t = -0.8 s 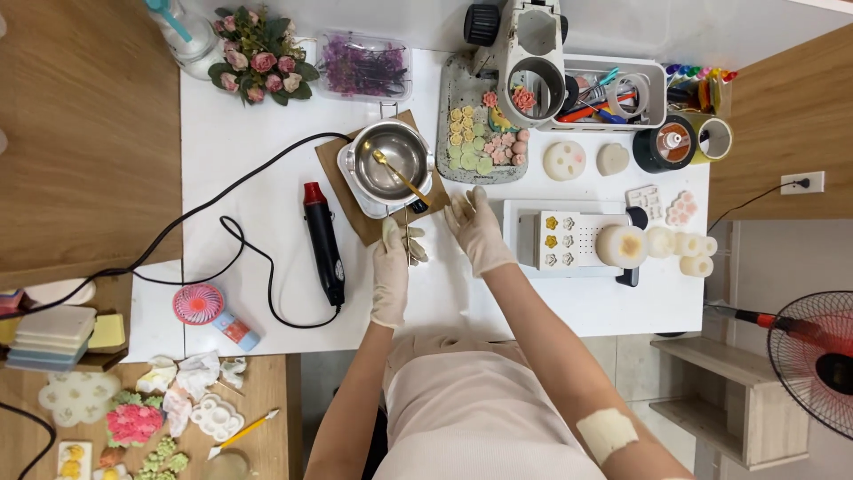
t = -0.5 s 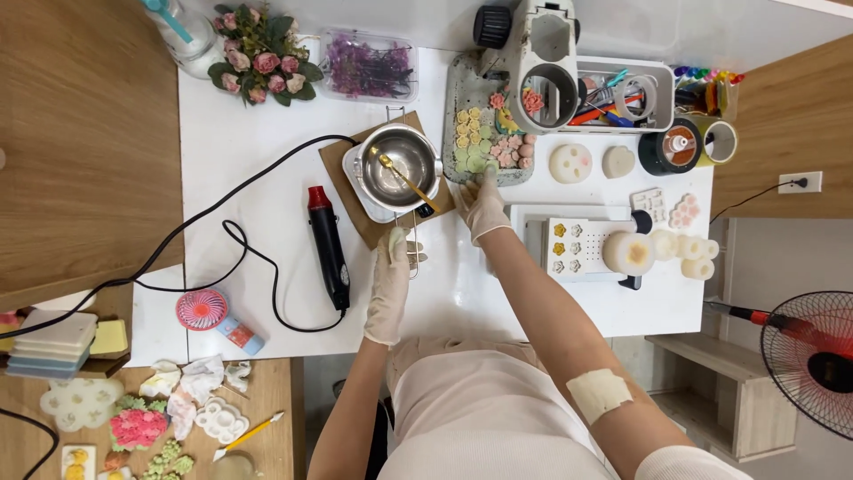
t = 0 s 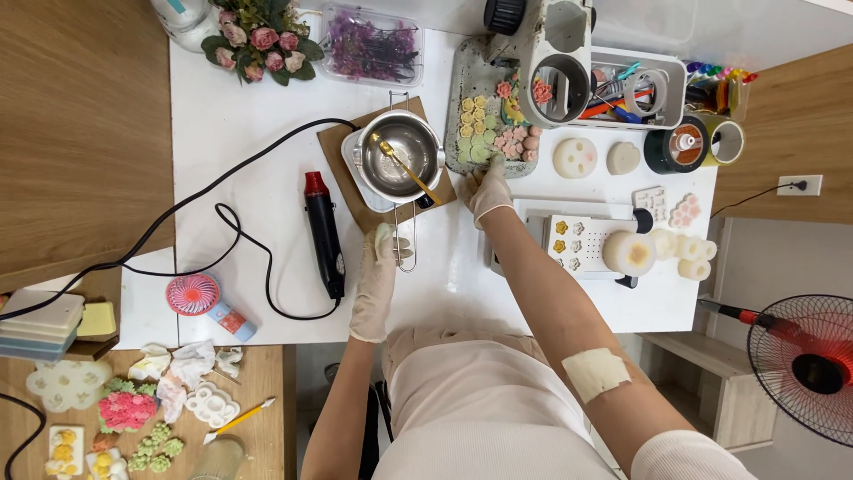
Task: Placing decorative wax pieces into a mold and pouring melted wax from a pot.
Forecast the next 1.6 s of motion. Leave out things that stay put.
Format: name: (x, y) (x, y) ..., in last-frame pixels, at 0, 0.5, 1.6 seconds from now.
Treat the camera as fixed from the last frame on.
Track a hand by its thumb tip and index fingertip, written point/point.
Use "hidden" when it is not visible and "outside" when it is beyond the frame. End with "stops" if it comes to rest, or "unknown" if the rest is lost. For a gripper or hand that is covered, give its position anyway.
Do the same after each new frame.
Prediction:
pale green wax leaf pieces: (481, 155) hidden (465, 293)
left hand: (385, 229)/(391, 225) (382, 244)/(390, 241) (198, 353)/(181, 362)
right hand: (503, 151)/(480, 172) (489, 157)/(471, 167) (462, 268)/(458, 278)

